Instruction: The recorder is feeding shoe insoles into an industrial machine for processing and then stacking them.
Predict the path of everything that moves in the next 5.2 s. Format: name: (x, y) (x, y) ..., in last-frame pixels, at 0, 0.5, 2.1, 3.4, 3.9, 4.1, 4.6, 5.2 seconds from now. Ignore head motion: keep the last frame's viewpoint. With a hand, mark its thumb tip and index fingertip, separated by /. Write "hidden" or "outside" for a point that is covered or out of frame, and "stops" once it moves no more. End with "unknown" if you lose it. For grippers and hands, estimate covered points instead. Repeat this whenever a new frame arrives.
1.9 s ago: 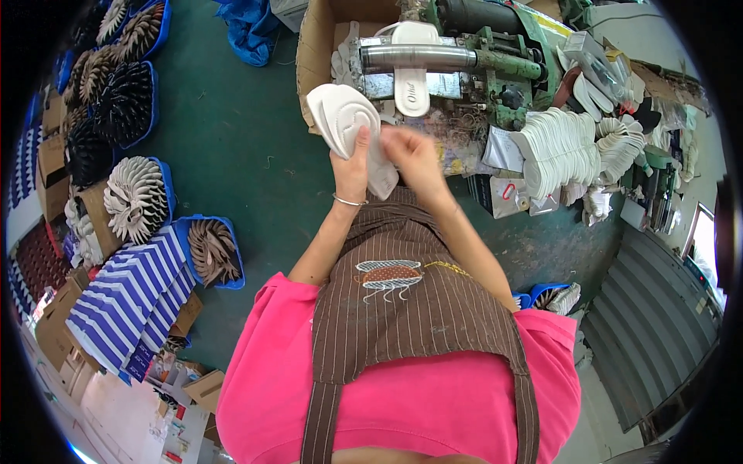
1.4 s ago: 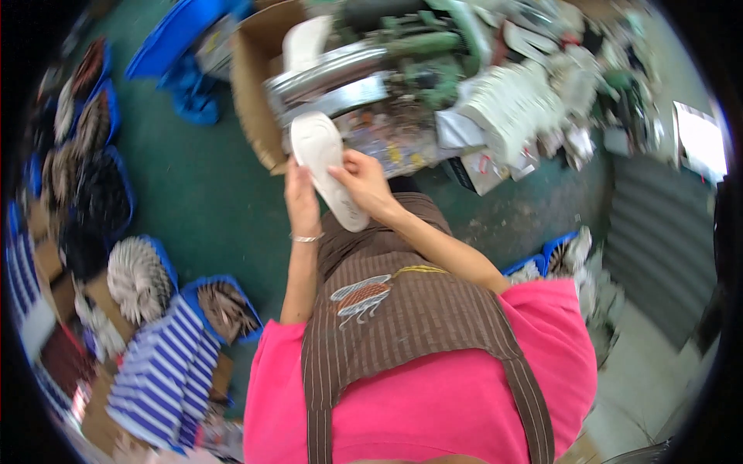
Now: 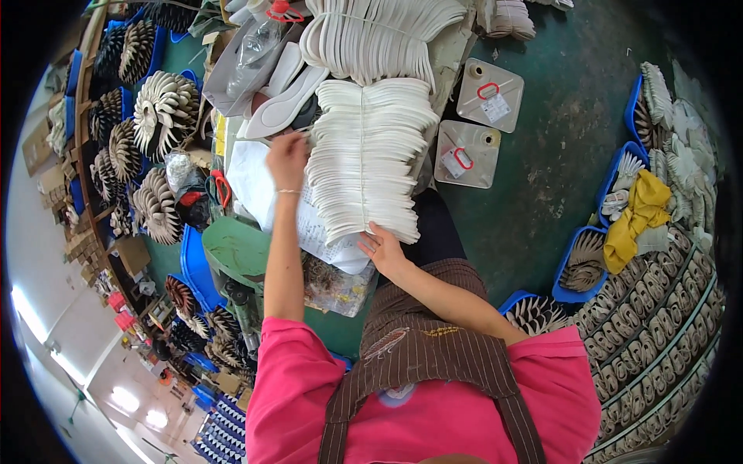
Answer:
long bundle of white insoles: (367, 160) (373, 164) (362, 200) (342, 251) (360, 229) stops
stack of white embossed insoles: hidden hidden hidden (329, 210) (294, 369) (288, 390) (281, 386) (281, 375)
left hand: (301, 141)/(299, 137) (392, 127)/(361, 86) (370, 196)/(333, 187) (316, 246)/(308, 208) (323, 392)/(286, 354) (309, 413)/(286, 382) (300, 399)/(281, 391) (293, 386)/(279, 380)
right hand: (371, 223)/(368, 223) (372, 231)/(368, 231) (358, 186)/(327, 134) (334, 209)/(323, 180) (302, 393)/(295, 348) (316, 413)/(286, 389) (296, 395)/(287, 378) (291, 381)/(286, 371)

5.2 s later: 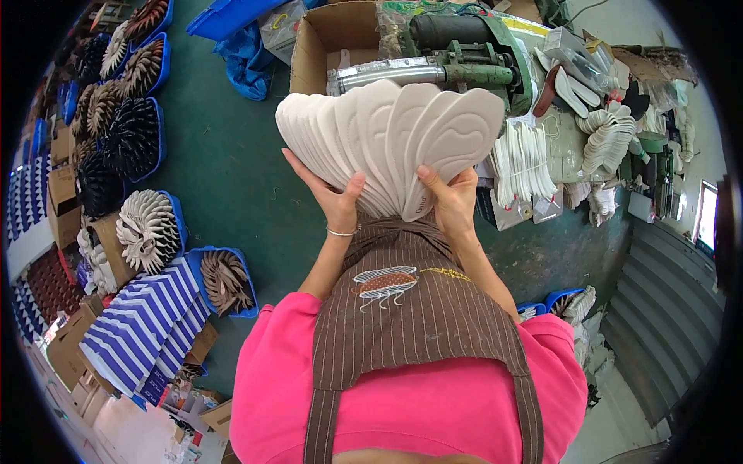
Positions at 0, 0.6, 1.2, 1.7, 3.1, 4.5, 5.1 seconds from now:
stack of white embossed insoles: (387, 145) (286, 170) (302, 171) (319, 166) (318, 167) (335, 145) (290, 174)
handful of white insoles: hidden (419, 153) (411, 113) (404, 155) hidden hidden hidden
left hand: (366, 176)/(289, 150) (261, 189)/(270, 164) (274, 189)/(288, 164) (297, 185)/(295, 153) (309, 178)/(282, 154) (348, 173)/(277, 166) (282, 184)/(278, 165)
right hand: (422, 169)/(429, 152) (414, 167)/(418, 154) (400, 133)/(403, 122) (398, 154)/(394, 150) (420, 130)/(421, 122) (372, 169)/(383, 138) (408, 139)/(416, 124)

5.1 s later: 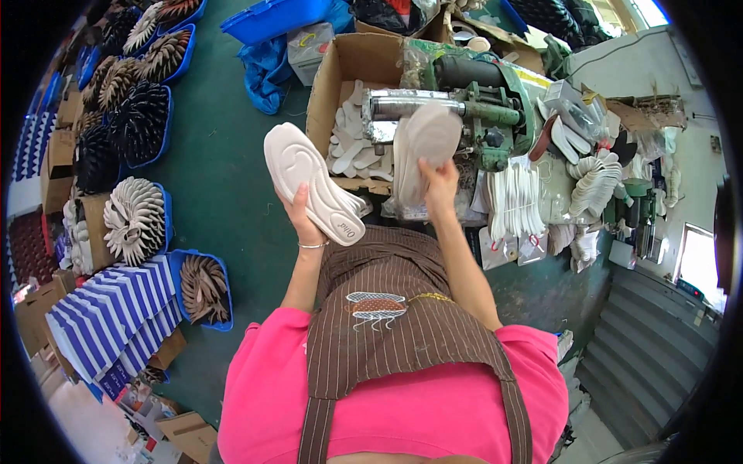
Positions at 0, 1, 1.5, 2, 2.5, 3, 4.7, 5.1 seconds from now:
stack of white embossed insoles: (308, 182) (349, 158) (342, 168) (320, 180) (348, 183) (335, 160) (345, 165) (346, 161)
handful of white insoles: hidden hidden (409, 157) (433, 143) (420, 166) hidden hidden hidden
left hand: (299, 189)/(295, 172) (343, 178)/(308, 159) (356, 181)/(333, 161) (296, 193)/(325, 171) (333, 190)/(349, 161) (359, 182)/(340, 162) (374, 185)/(362, 168) (372, 182)/(361, 167)
right hand: (421, 166)/(429, 154) (361, 198)/(373, 167) (408, 180)/(420, 156) (431, 159)/(434, 151) (420, 168)/(422, 152) (364, 190)/(369, 171) (393, 180)/(391, 177) (379, 180)/(381, 179)

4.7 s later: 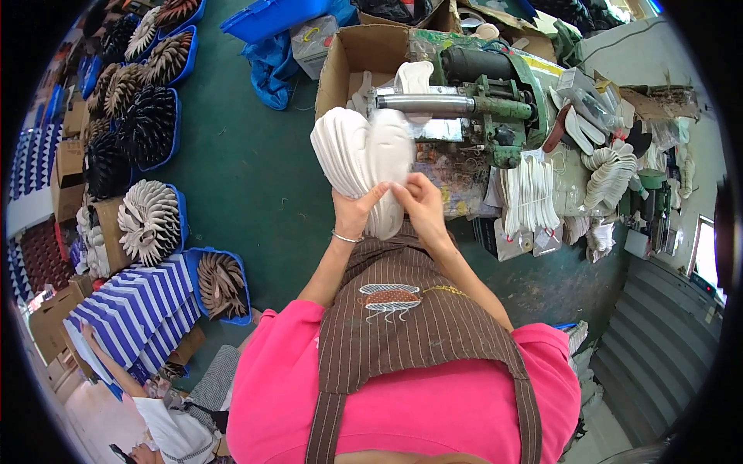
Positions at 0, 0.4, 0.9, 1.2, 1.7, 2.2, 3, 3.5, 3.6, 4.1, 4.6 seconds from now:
stack of white embossed insoles: (354, 162) (355, 159) (355, 165) (352, 168) (356, 170) (363, 163) (350, 179) hidden hidden hidden hidden
white insole: hidden hidden hidden hidden hidden hidden hidden (409, 147) (406, 120) hidden hidden
left hand: (384, 184)/(372, 165) (383, 181)/(371, 164) (383, 179)/(363, 163) (377, 181)/(361, 167) (386, 181)/(372, 172) (383, 175)/(374, 170) (342, 180)/(357, 168) (382, 177)/(372, 163) (392, 181)/(379, 166) (501, 233)/(517, 196) (494, 214)/(513, 202)
right hand: (404, 177)/(403, 173) (390, 178)/(393, 176) (413, 153)/(411, 154) (432, 156)/(431, 156) (404, 168)/(400, 167) (392, 187)/(389, 187) (414, 179)/(417, 166) (409, 159)/(409, 157) (420, 164)/(419, 158) (511, 199)/(548, 175) (518, 188)/(551, 165)

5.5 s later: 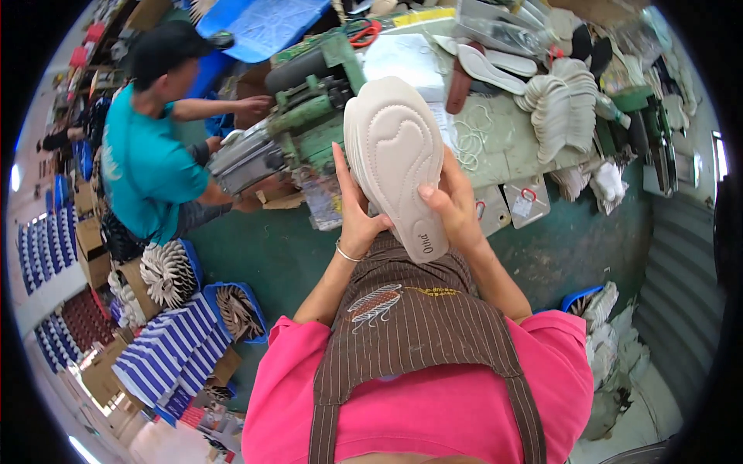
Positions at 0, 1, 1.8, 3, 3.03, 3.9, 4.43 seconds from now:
stack of white embossed insoles: (397, 162) (239, 217) (201, 241) (219, 238) (220, 238) (237, 232) (245, 231)
left hand: (397, 222)/(335, 145) (233, 248)/(211, 229) (194, 257)/(204, 234) (195, 257)/(215, 229) (195, 256)/(217, 229) (234, 253)/(235, 225) (236, 250)/(242, 225)
right hand: (420, 196)/(426, 136) (256, 243)/(262, 223) (277, 207)/(284, 195) (263, 196)/(265, 195) (263, 188)/(266, 190) (271, 204)/(266, 206) (278, 211)/(273, 216)

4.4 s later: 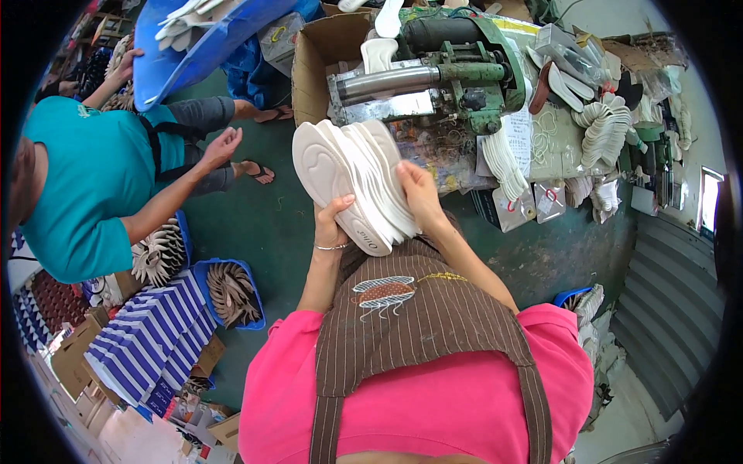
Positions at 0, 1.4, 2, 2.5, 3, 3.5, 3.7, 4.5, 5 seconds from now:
stack of white embossed insoles: (352, 180) (348, 170) (349, 171) (349, 169) (359, 167) (352, 163) (350, 163) stops
left hand: (348, 200)/(345, 172) (352, 185)/(341, 161) (353, 180)/(342, 160) (357, 178)/(344, 160) stops
right hand: (400, 162)/(387, 168) (402, 149)/(387, 150) (398, 129)/(391, 146) (386, 158)/(371, 161) (412, 114)/(399, 117) (391, 140)/(383, 147) (417, 138)/(402, 139) (417, 128)/(403, 129) (405, 122)/(387, 130)

